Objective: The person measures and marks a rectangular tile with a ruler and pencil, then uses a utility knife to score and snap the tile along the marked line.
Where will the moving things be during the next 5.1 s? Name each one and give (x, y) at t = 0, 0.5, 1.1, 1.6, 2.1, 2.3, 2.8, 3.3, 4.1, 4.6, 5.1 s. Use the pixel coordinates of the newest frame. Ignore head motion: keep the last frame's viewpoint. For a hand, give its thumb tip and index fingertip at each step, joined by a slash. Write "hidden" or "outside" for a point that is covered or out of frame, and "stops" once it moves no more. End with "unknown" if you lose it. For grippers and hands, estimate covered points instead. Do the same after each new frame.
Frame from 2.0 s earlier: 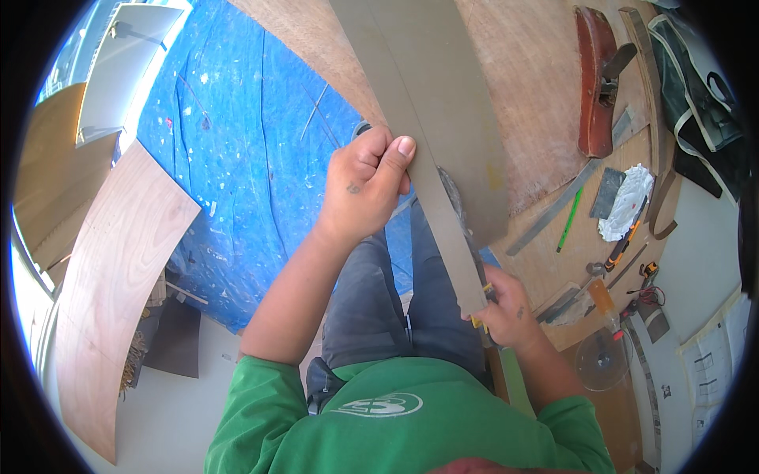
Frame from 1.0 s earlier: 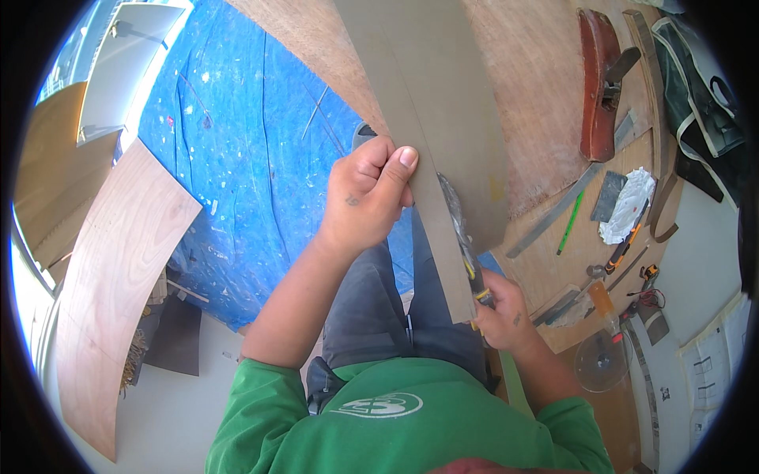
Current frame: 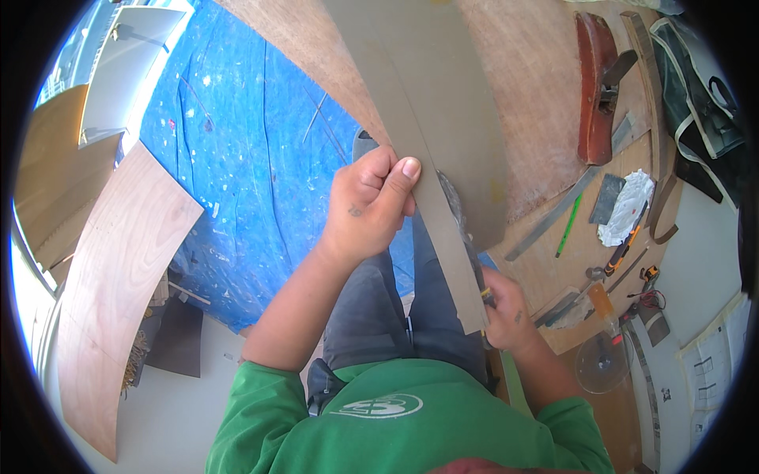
grey-brown laminate sheet: (432, 108) (436, 110) (437, 111) (440, 113) (441, 114) (440, 113) (441, 115) (435, 120) (433, 124) stops
left hand: (411, 157)/(411, 187) (415, 163)/(413, 194) (417, 167)/(414, 200) (420, 172)/(420, 201) (421, 174)/(421, 203) (421, 176)/(420, 203) (410, 146)/(406, 170) (412, 150)/(406, 170) (412, 154)/(407, 174) unknown
right hand: (457, 304)/(455, 283) (460, 299)/(457, 281) (458, 300)/(454, 285) (460, 297)/(454, 278) (458, 298)/(450, 282) (458, 297)/(450, 281) (464, 293)/(464, 275) (465, 292)/(460, 276) (467, 291)/(461, 278) (466, 291)/(462, 270) (465, 291)/(462, 267)

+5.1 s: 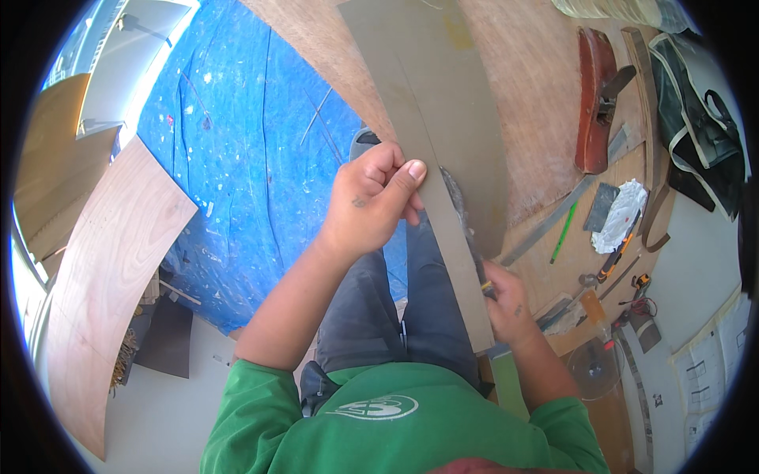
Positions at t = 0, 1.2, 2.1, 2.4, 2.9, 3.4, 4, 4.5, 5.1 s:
grey-brown laminate sheet: (440, 133) (444, 138) (447, 139) (443, 143) (443, 143) (444, 147) stops
left hand: (418, 162)/(413, 182) (422, 171)/(419, 190) (415, 149)/(413, 164) (414, 156)/(411, 170) (413, 155)/(410, 171) (414, 162)/(409, 176) (419, 166)/(414, 181) stops

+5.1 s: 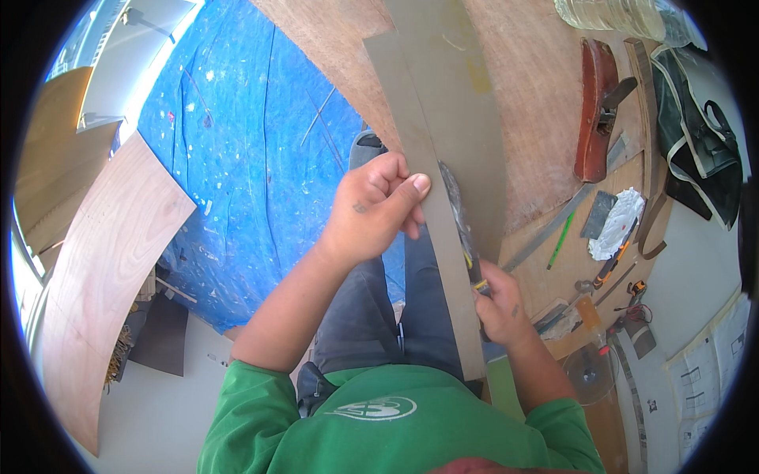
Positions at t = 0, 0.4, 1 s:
left hand: (422, 177)/(419, 189) (422, 179)/(420, 190) (413, 153)/(407, 170)

